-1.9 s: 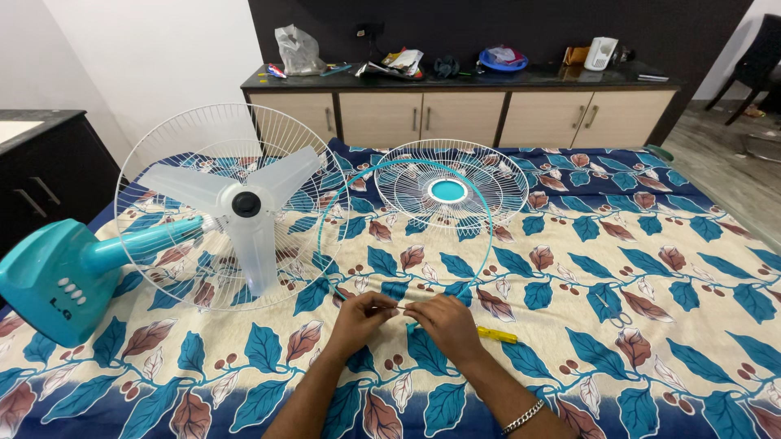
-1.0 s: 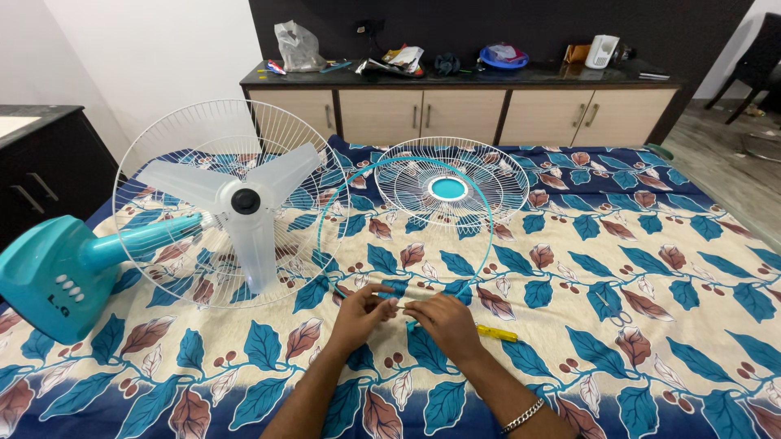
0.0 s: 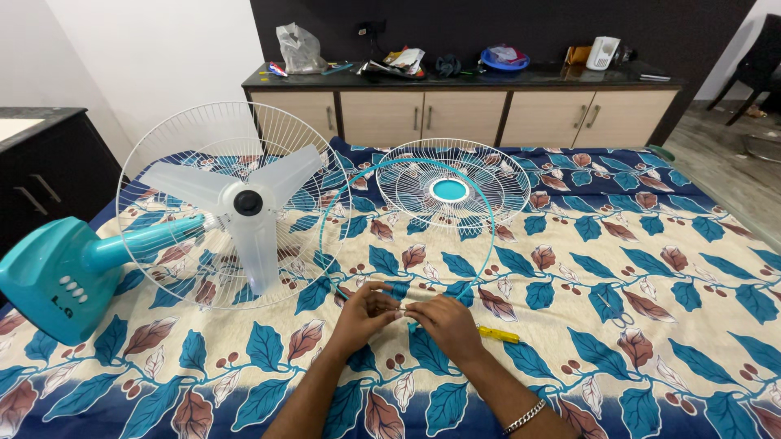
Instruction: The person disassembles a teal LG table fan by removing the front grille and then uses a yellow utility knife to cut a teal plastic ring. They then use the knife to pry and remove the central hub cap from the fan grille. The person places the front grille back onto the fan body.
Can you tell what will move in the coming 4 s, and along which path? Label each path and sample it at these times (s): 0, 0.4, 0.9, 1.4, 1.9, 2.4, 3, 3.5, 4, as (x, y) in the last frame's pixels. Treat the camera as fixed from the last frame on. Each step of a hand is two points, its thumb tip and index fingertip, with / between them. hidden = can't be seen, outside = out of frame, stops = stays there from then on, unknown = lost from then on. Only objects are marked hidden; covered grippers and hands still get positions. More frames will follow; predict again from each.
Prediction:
small metal screw: (403, 310) (403, 308) (401, 308) (401, 308) (445, 278) (560, 306) (500, 317) (430, 319) (431, 315)
left hand: (397, 312)/(391, 289) (395, 311)/(386, 281) (395, 311)/(388, 286) (393, 308)/(387, 291) (395, 307)/(390, 294) (390, 310)/(391, 298) (428, 320)/(430, 315) (422, 317)/(426, 316) (426, 312)/(427, 303)
right hand: (408, 317)/(411, 306) (408, 316)/(411, 306) (407, 316)/(410, 306) (406, 317)/(409, 307) (452, 287)/(455, 281) (561, 309)/(564, 306) (505, 324)/(504, 315) (438, 328)/(436, 317) (439, 321)/(439, 310)

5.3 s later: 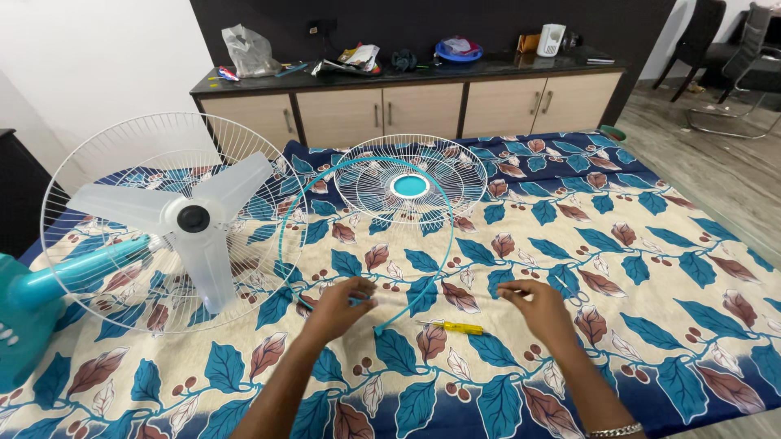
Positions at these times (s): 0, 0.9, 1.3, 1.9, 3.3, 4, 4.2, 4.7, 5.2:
teal plastic ring: (366, 237) (365, 237) (357, 237) (372, 209) (587, 191) (585, 198) stops
small metal screw: (500, 288) (528, 297) (528, 297) (528, 297) (528, 297) (528, 267) (583, 243) hidden hidden
left hand: (374, 305)/(373, 288) (324, 319)/(329, 315) (352, 317)/(358, 307) (368, 293)/(362, 278) (429, 266)/(424, 250) (465, 260)/(463, 244) (452, 253)/(448, 236) (420, 239)/(414, 226) (409, 233)/(404, 205)
right hand: (500, 294)/(500, 287) (395, 331)/(387, 313) (376, 322)/(374, 305) (436, 274)/(439, 265) (565, 242)/(574, 231) (541, 278)/(543, 278) (586, 251)/(593, 249) (594, 267)/(600, 265) (588, 264)/(595, 266)

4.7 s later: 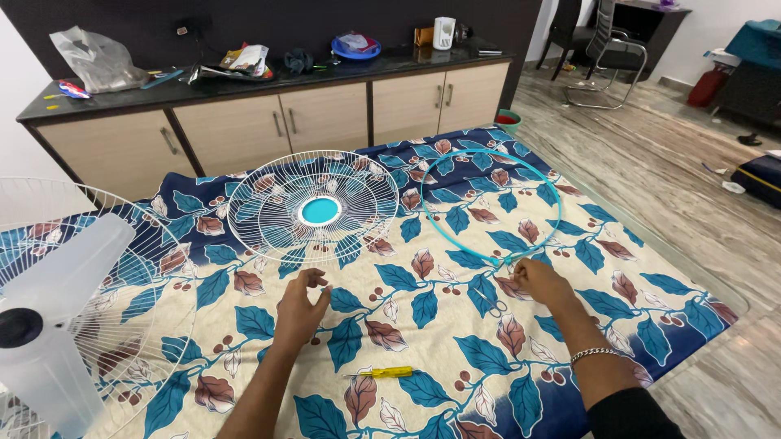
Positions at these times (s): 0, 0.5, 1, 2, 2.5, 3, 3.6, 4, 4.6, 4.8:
white wire fan grille with teal cap: (318, 211) (318, 211) (323, 213) (325, 316) (328, 323) (320, 311) (291, 342) stops
yellow-handled screwdriver: (388, 372) (388, 372) (388, 372) (437, 387) (359, 309) (350, 317) (288, 321) (282, 321) (270, 328) (266, 330)
left hand: (330, 290)/(321, 275) (318, 282)/(307, 252) (306, 276)/(308, 269) outside (201, 366)/(192, 361) (165, 380)/(186, 344) (99, 431)/(130, 387) outside/(114, 375) stops
right hand: (515, 277)/(519, 274) (509, 275)/(516, 276) (480, 272)/(481, 274) (415, 366)/(412, 373) (367, 331)/(353, 316) (337, 328)/(354, 321) (274, 328)/(295, 312) (269, 330)/(290, 311) (257, 343)/(269, 327) (250, 343)/(266, 328)

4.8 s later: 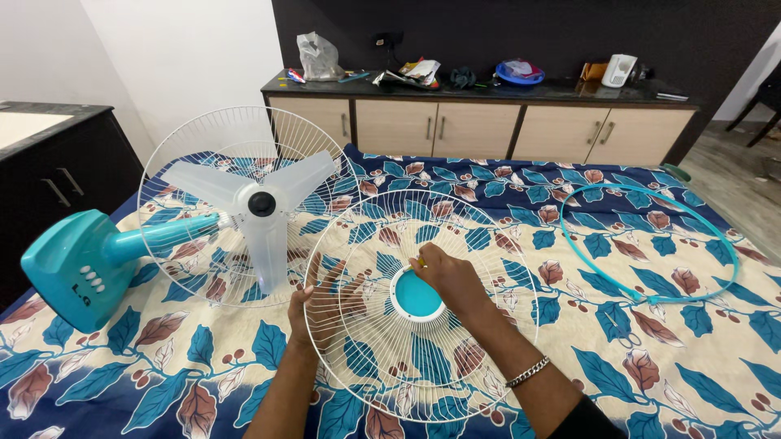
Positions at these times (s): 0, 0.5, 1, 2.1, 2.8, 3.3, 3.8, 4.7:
left hand: (308, 289)/(321, 254) (309, 289)/(322, 253) (307, 288)/(321, 253) (309, 287)/(322, 252) (310, 288)/(323, 253) (312, 287)/(324, 253) (312, 286)/(323, 252) (309, 280)/(305, 263)
right hand: (411, 264)/(424, 258) (409, 265)/(422, 254) (413, 267)/(418, 255) (410, 266)/(418, 254) (406, 264)/(413, 258) (405, 269)/(403, 252) (405, 266)/(409, 248) (410, 260)/(401, 251)

